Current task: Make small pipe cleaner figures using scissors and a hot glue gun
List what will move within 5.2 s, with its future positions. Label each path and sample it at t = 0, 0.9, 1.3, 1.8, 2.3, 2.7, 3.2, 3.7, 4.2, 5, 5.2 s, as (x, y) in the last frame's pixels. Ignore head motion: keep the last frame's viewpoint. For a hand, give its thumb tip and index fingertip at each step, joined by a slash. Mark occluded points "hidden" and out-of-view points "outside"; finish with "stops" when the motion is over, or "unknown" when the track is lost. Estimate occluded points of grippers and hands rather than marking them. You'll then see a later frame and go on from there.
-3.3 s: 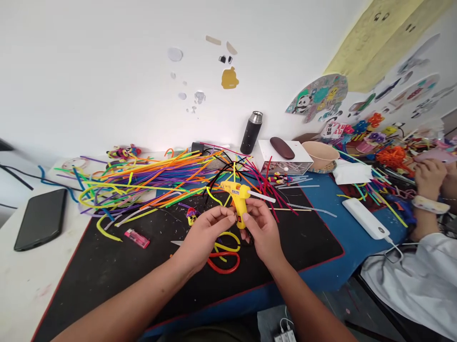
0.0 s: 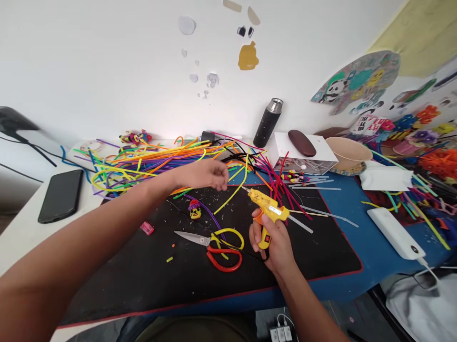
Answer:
yellow hot glue gun: (268, 208) (263, 213) (271, 216) (263, 214) (258, 215) (261, 218) (243, 214) (234, 215) (224, 218) stops
purple pipe cleaner: (208, 212) (223, 221) (225, 217) (237, 211) (245, 193) (232, 208) (232, 195) stops
left hand: (224, 185)/(225, 185) (228, 206)/(224, 208) (230, 193)/(232, 196) (242, 198)/(243, 198) (230, 221)/(233, 224) (234, 192)/(231, 192) (205, 200)/(199, 202) (188, 202)/(185, 207) (185, 209)/(186, 213) stops
right hand: (262, 213)/(252, 216) (257, 217)/(248, 221) (266, 219)/(256, 223) (256, 219)/(248, 223) (253, 220)/(244, 223) (254, 221)/(246, 224) (237, 219)/(229, 223) (222, 221)/(220, 228) (211, 223)/(225, 242) (209, 226)/(221, 244) (209, 225)/(221, 244)

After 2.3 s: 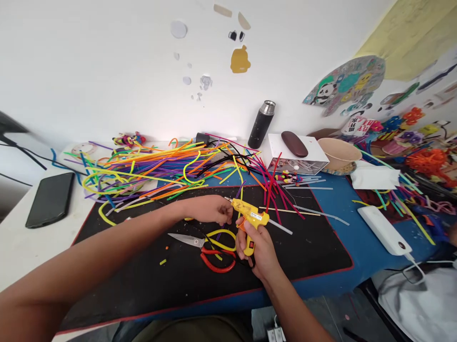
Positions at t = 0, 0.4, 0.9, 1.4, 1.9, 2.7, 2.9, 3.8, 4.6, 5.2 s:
yellow hot glue gun: (251, 216) (253, 218) (235, 214) (226, 216) (217, 219) stops
purple pipe cleaner: (238, 194) (225, 209) (219, 197) stops
left hand: (223, 222)/(226, 224) (227, 193)/(224, 193) (197, 202)/(191, 204) (180, 204)/(177, 209) (178, 211)/(179, 214) stops
right hand: (245, 220)/(237, 224) (246, 221)/(239, 225) (229, 220)/(222, 223) (214, 222)/(213, 229) (204, 225)/(218, 243) (202, 227)/(215, 245) stops

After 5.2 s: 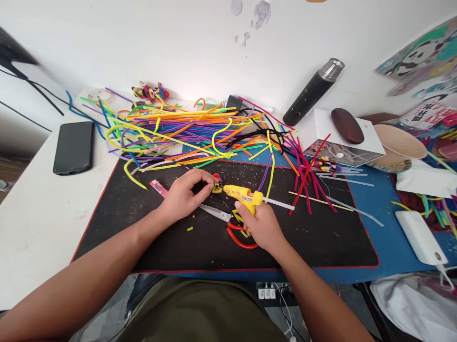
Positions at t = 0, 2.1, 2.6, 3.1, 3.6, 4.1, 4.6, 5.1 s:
yellow hot glue gun: (246, 198) (247, 198) (246, 197) (248, 199) (272, 187) (269, 176) (253, 178) (253, 178)
left hand: (213, 184)/(213, 187) (214, 184)/(213, 187) (214, 185)/(213, 186) (214, 185)/(213, 187) (213, 185)/(213, 188) (215, 182)/(211, 188) (225, 199)/(221, 205) (232, 209)/(224, 217)
right hand: (236, 202)/(243, 222) (237, 204)/(240, 220) (236, 204)/(240, 219) (237, 205)/(246, 224) (266, 190)/(254, 191) (265, 183)/(268, 177) (248, 197)/(243, 197) (230, 206)/(230, 209)

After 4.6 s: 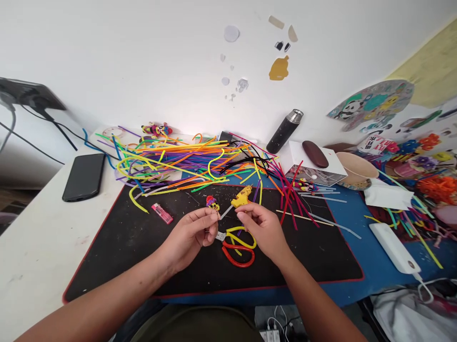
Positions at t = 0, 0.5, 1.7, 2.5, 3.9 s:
small yellow and purple pipe cleaner figure: (212, 203) (212, 203) (212, 203) (214, 204) (219, 213)
left hand: (220, 215)/(216, 221) (225, 224)/(219, 233) (219, 225)/(217, 232) (215, 211)/(218, 195) (218, 221)/(224, 203)
right hand: (238, 213)/(235, 215) (224, 222)/(224, 225) (226, 225)/(229, 228) (225, 215)/(227, 218) (226, 218)/(226, 221)

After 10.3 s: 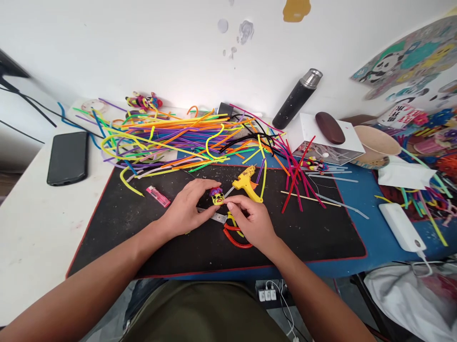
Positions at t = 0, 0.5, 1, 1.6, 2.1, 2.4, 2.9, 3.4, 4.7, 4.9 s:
small yellow and purple pipe cleaner figure: (217, 196) (217, 196) (217, 196) (217, 197) (217, 197) (218, 197) (218, 197) (217, 197) (200, 177) (203, 179)
left hand: (217, 203)/(221, 186) (217, 203)/(221, 186) (217, 203)/(222, 186) (218, 205)/(223, 188) (218, 205)/(223, 188) (218, 205)/(223, 188) (218, 205)/(222, 188) (218, 205)/(223, 188) (201, 185)/(203, 164) (202, 188)/(205, 168)

